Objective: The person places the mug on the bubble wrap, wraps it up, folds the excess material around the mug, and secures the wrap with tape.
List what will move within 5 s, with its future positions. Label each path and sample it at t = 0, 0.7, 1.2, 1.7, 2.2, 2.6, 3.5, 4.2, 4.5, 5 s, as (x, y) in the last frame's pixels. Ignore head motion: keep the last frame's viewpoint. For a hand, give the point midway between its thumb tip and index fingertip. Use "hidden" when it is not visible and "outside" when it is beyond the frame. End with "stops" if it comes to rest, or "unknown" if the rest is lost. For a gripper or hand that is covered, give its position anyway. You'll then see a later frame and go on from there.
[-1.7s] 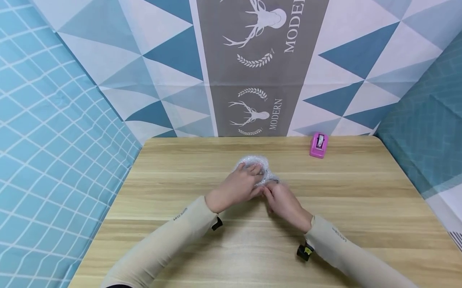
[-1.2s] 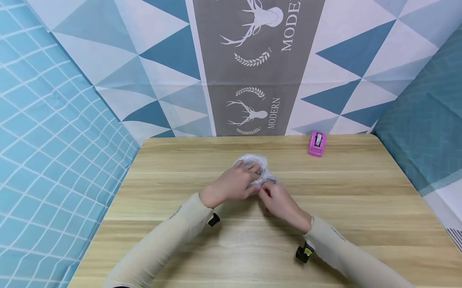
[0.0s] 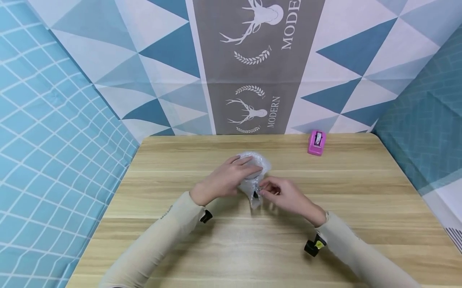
right hand: (256, 192) (251, 192) (275, 181) (302, 167) (320, 150) (315, 147) (314, 148) (313, 144) (314, 143) (318, 141)

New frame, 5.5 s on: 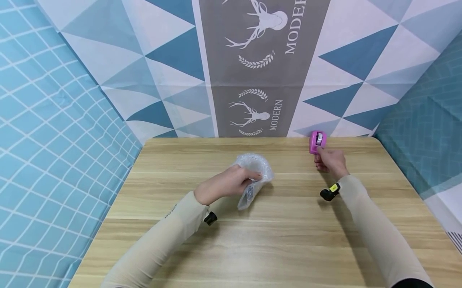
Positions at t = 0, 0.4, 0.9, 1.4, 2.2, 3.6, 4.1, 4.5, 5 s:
right hand: (315, 152) (315, 156) (300, 160) (273, 178) (259, 185) (257, 190) (255, 187) stops

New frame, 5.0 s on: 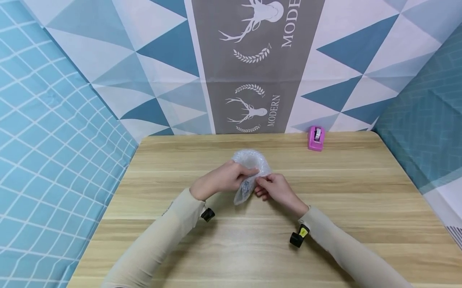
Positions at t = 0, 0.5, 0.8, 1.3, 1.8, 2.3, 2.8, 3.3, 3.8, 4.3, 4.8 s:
bubble-wrapped mug: (250, 170) (250, 170) (252, 171) (250, 171) (248, 170) (247, 170) (243, 172) (243, 172) (243, 172) (242, 172) (233, 168)
left hand: (251, 176) (249, 174) (245, 170) (235, 187) (241, 195) (226, 183) (217, 169) (213, 166) (212, 168) (216, 170) (209, 166)
right hand: (252, 184) (255, 186) (268, 185) (271, 163) (256, 155) (258, 165) (256, 180) (260, 175) (259, 171) (256, 174) (246, 170)

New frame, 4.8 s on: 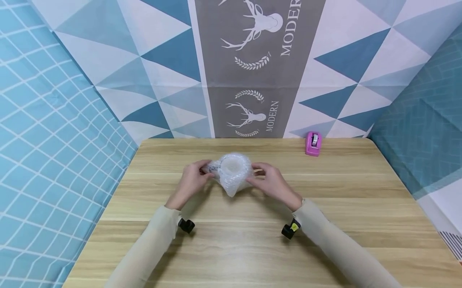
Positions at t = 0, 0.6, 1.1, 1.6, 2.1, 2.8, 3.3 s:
bubble-wrapped mug: (232, 171) (225, 166) (224, 166) (221, 163) (219, 160) (214, 154) (210, 149)
left hand: (208, 169) (200, 163) (203, 165) (201, 162) (202, 161) (198, 155) (196, 152)
right hand: (245, 173) (236, 167) (233, 168) (229, 165) (227, 162) (220, 159) (213, 153)

